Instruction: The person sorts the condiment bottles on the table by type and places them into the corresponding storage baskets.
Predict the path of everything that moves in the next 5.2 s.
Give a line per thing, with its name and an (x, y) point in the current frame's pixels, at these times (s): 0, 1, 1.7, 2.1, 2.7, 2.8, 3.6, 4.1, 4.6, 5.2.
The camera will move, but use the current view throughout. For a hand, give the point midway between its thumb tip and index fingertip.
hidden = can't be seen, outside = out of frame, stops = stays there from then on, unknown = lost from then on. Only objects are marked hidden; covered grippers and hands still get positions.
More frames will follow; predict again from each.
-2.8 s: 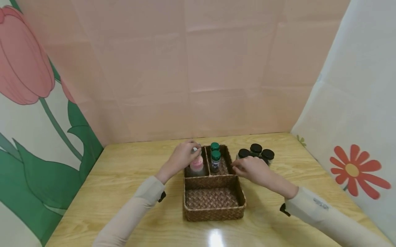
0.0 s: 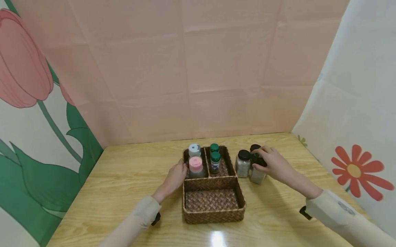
black-lidded glass jar of pale seasoning: (258, 172) (258, 172) (259, 172) (258, 172) (257, 172) (257, 172) (257, 169) (253, 164) (244, 162) (234, 160)
right hand: (262, 159) (266, 166) (266, 166) (266, 166) (265, 164) (265, 163) (264, 158) (260, 152) (252, 150) (243, 149)

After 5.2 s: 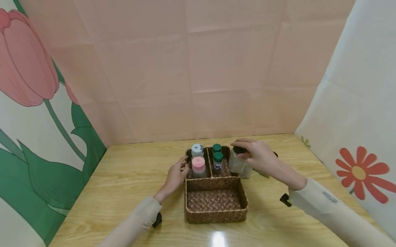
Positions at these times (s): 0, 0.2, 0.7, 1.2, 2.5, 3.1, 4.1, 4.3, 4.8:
black-lidded glass jar of pale seasoning: (237, 161) (235, 161) (230, 163) (228, 166) (224, 170) stops
right hand: (246, 149) (244, 150) (241, 152) (237, 156) (229, 168) (230, 168) (232, 168) (234, 168) (241, 165)

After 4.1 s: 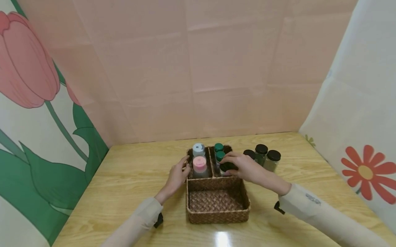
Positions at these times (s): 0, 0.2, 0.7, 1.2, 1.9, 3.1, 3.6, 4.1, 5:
black-lidded glass jar of white seasoning: (249, 154) (249, 154) (249, 154) (249, 154) (249, 154) (245, 165) stops
right hand: (233, 168) (236, 168) (242, 165) (249, 157) (253, 152) (254, 156) (253, 156) (254, 155) (256, 154)

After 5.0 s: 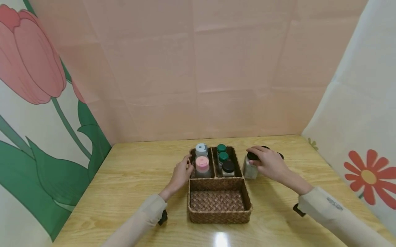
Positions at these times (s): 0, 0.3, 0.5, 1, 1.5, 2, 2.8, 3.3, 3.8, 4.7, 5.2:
black-lidded glass jar of white seasoning: (251, 165) (251, 164) (251, 162) (255, 160) (253, 159) (249, 163) (237, 173) (229, 181) (222, 189) (209, 195) (202, 196)
right hand: (258, 155) (259, 153) (259, 152) (263, 147) (262, 146) (257, 151) (244, 160) (233, 169) (225, 179) (212, 187) (205, 189)

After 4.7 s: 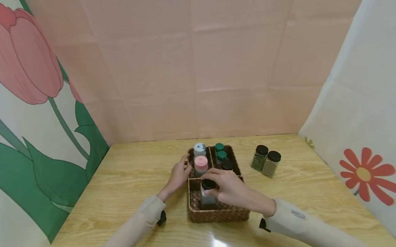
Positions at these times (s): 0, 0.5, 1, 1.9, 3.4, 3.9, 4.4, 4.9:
black-lidded glass jar of white seasoning: (209, 193) (201, 195) (198, 196) stops
right hand: (212, 186) (205, 188) (201, 189) (201, 190) (215, 181) (227, 177) (239, 169) (249, 165)

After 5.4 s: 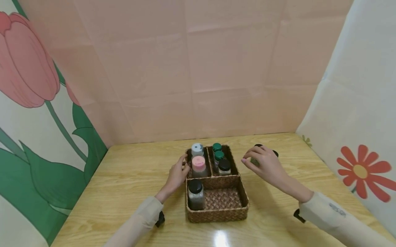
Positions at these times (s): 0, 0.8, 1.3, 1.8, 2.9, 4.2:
black-lidded glass jar of tan spice: (275, 154) (275, 154) (275, 154) (268, 162) (267, 164) (256, 169)
right hand: (253, 161) (267, 149) (273, 150) (275, 153) (275, 155) (268, 158)

